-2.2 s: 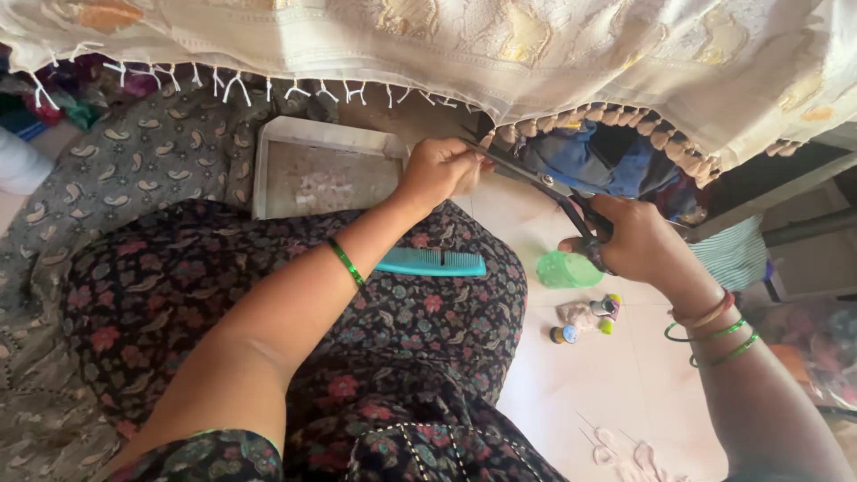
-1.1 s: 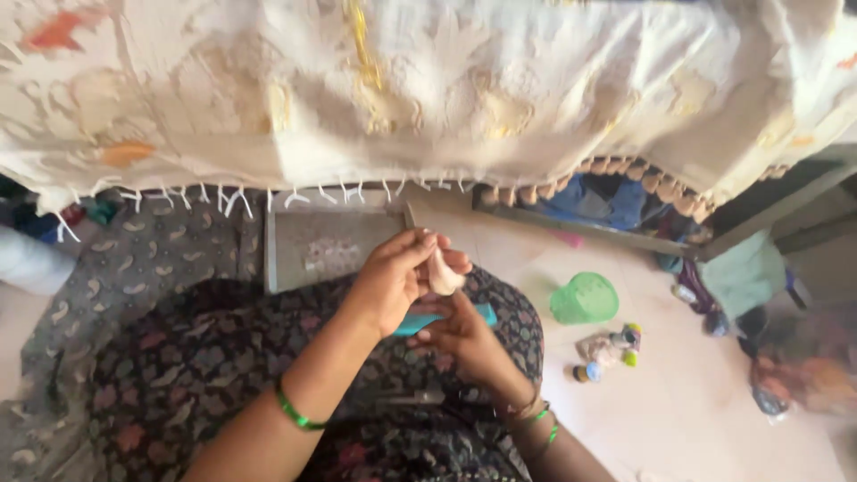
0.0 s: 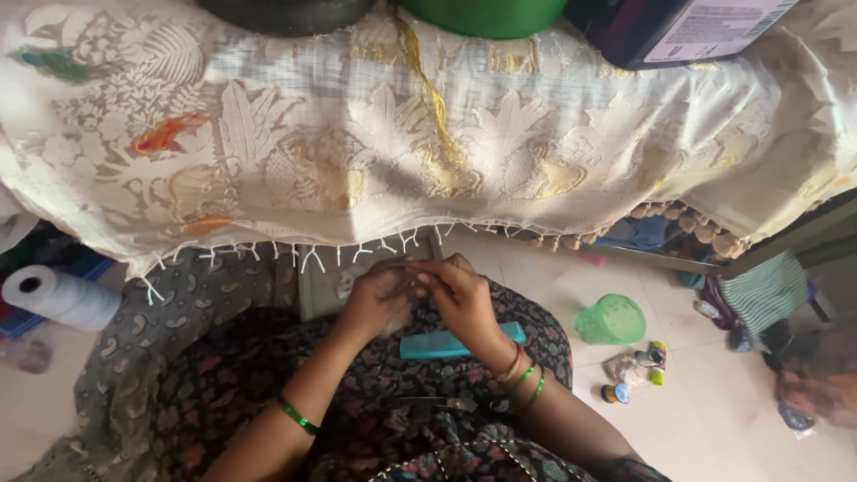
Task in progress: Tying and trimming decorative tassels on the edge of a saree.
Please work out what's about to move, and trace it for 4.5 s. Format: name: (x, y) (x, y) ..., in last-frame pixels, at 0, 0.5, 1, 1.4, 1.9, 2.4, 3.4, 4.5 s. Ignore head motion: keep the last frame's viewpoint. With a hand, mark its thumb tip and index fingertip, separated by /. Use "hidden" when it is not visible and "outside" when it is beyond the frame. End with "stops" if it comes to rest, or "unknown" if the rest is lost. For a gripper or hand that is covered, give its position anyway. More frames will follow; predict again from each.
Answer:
pale pink thread bundle with needle: (412, 281) (447, 292) (502, 300) (524, 305) (531, 323) (523, 268) (521, 272) (532, 272)
left hand: (414, 292)/(419, 273) (454, 303)/(454, 274) (482, 327)/(483, 277) (472, 313)/(460, 308) (498, 241)/(494, 231) (498, 268)/(498, 252) (506, 276)/(506, 260) (509, 273)/(506, 255)
right hand: (424, 279)/(416, 262) (447, 287)/(448, 281) (512, 285)/(513, 279) (604, 266)/(600, 260) (545, 293)/(544, 288) (536, 271)/(522, 257) (535, 265)/(525, 256) (537, 275)/(533, 273)

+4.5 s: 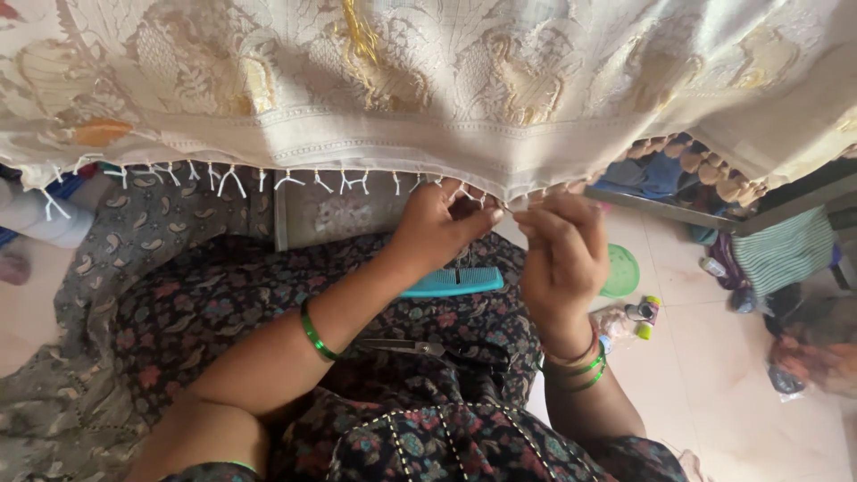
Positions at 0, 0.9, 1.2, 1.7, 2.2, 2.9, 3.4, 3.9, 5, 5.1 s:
pale pink thread bundle with needle: (520, 212) (535, 204) (532, 204) (536, 199) (555, 195) (542, 214) (551, 235) (564, 247) (576, 279) (577, 278)
left hand: (498, 216)/(497, 198) (514, 207)/(524, 211) (519, 208)/(520, 215) (522, 193)/(527, 214) (530, 193)/(539, 209) (524, 228)/(529, 210) (535, 245)/(547, 220) (544, 257)/(558, 236) (553, 272)/(567, 247) (552, 274)/(567, 256)
right hand: (525, 215)/(520, 211) (541, 208)/(554, 204) (550, 192)/(567, 194) (555, 194)/(573, 197) (583, 187)/(602, 188) (574, 209)/(592, 207) (588, 235)/(597, 236) (609, 244)/(618, 245) (624, 292)/(634, 299) (620, 305)/(624, 312)

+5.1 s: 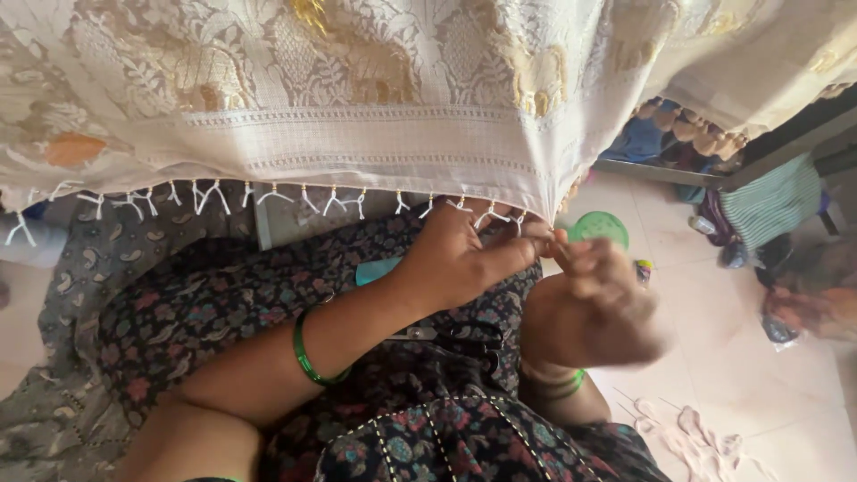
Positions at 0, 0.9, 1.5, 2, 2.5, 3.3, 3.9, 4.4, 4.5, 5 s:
turquoise comb: (378, 272) (378, 272) (378, 272) (378, 272) (378, 272) (378, 272) (378, 272) (441, 221) (475, 207) (391, 295)
pale pink thread bundle with needle: (556, 246) (564, 247) (519, 234) (484, 235) (487, 218) (458, 199) (493, 171) (474, 159) (459, 177) (451, 160)
left hand: (530, 245)/(544, 225) (511, 223)/(509, 164) (487, 215)/(496, 199) (470, 220)/(485, 212) (478, 176)/(480, 158) (454, 188)/(469, 206) (484, 165)/(489, 155) (469, 148)/(478, 141) (470, 149)/(482, 149) (466, 134)/(476, 144)
right hand: (599, 270)/(605, 276) (643, 348)/(684, 364) (648, 268)/(647, 250) (560, 280)/(555, 262) (566, 261)/(556, 244) (510, 198)/(490, 192) (487, 181)/(473, 182) (474, 238)/(471, 233) (498, 230)/(494, 213) (442, 308)/(436, 302)

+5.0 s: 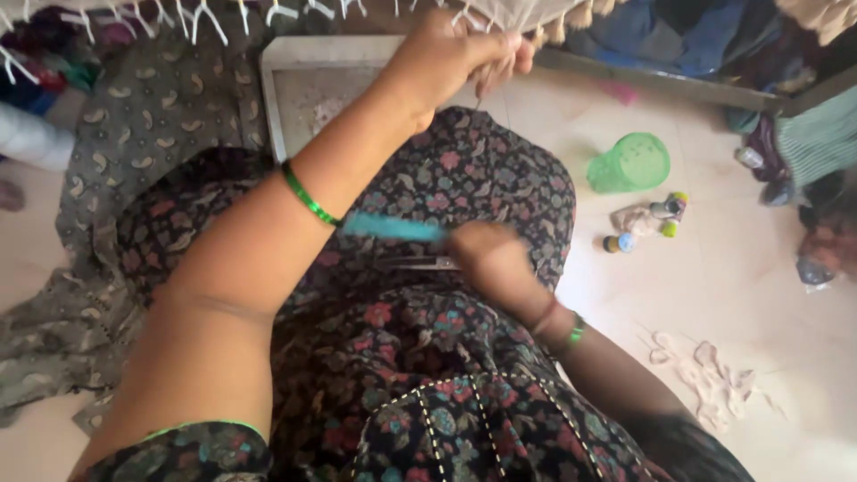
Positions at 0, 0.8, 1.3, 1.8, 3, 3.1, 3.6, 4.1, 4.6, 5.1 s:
turquoise comb: (408, 230) (562, 85) (556, 88) (527, 128) (444, 244) stops
pale pink thread bundle with needle: (491, 75) (517, 61) (494, 106) (493, 88) (501, 84) (504, 79) (514, 92) (508, 93) (500, 95) (506, 99)
left hand: (514, 40)/(524, 56) (529, 26)/(538, 41) (518, 51)/(520, 66) (517, 46)/(520, 62) (510, 45)/(519, 63) (503, 66)/(506, 76) (515, 79)/(516, 79) (513, 70)/(516, 84) (515, 69)/(507, 97) (517, 74)/(521, 91)
right hand: (461, 248)/(455, 241) (630, 106)/(614, 89) (607, 106)/(595, 93) (596, 130)/(576, 108) (511, 82)/(489, 95) (533, 60)/(507, 47) (523, 81)/(497, 79) (541, 83)/(533, 87) outside outside

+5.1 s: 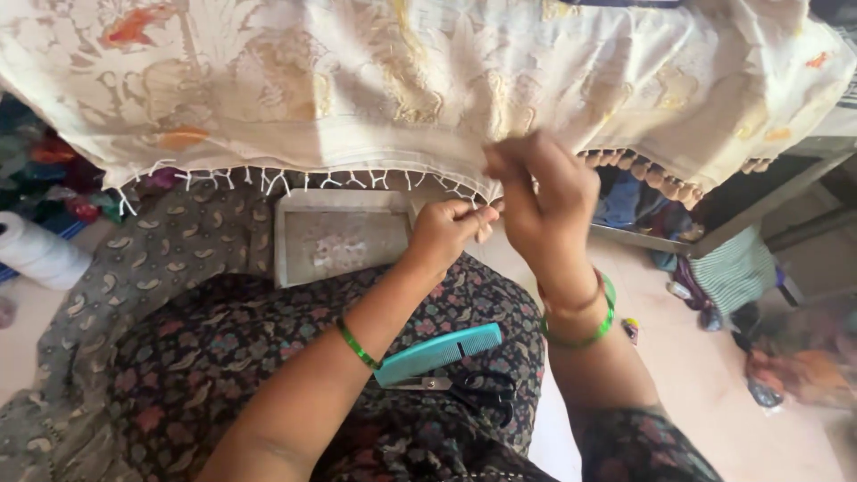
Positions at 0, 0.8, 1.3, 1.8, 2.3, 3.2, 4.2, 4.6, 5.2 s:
pale pink thread bundle with needle: (483, 228) (479, 211) (489, 221) (481, 240) (485, 228) (464, 235) (472, 190) (466, 208) (461, 196)
left hand: (490, 210)/(494, 222) (472, 193)/(484, 202) (488, 208)/(495, 219) (476, 219)/(493, 222) (483, 211)/(494, 218) (480, 228)/(481, 229) (471, 204)/(469, 202) (464, 209)/(470, 204) (463, 204)/(464, 198)
right hand: (503, 153)/(497, 151) (737, 262)/(732, 265) (719, 239)/(720, 241) (478, 269)/(471, 223) (482, 274)/(510, 236) (513, 191)/(512, 187) (467, 171)/(461, 167) (480, 218)/(478, 200) (469, 173)/(458, 173)

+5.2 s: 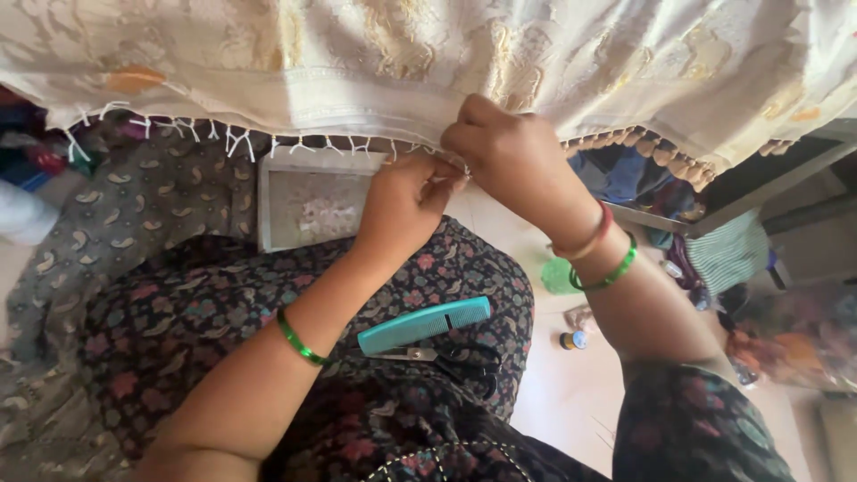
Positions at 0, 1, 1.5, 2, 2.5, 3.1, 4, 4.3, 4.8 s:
pale pink thread bundle with needle: (453, 174) (456, 189) (454, 183) (468, 194) (460, 199) (456, 197) (457, 206) (459, 205) (461, 199)
left hand: (454, 182)/(455, 175) (462, 195)/(457, 185) (459, 186)/(457, 181) (473, 198)/(461, 194) (461, 170)/(451, 189) (452, 196)/(445, 194) (457, 154)/(450, 192) (463, 164)/(452, 189) (459, 181)/(447, 177)
right hand: (462, 147)/(450, 147) (488, 191)/(477, 191) (478, 164)/(476, 152) (485, 189)/(480, 188) (480, 187)/(479, 189) (473, 187)/(472, 191) stops

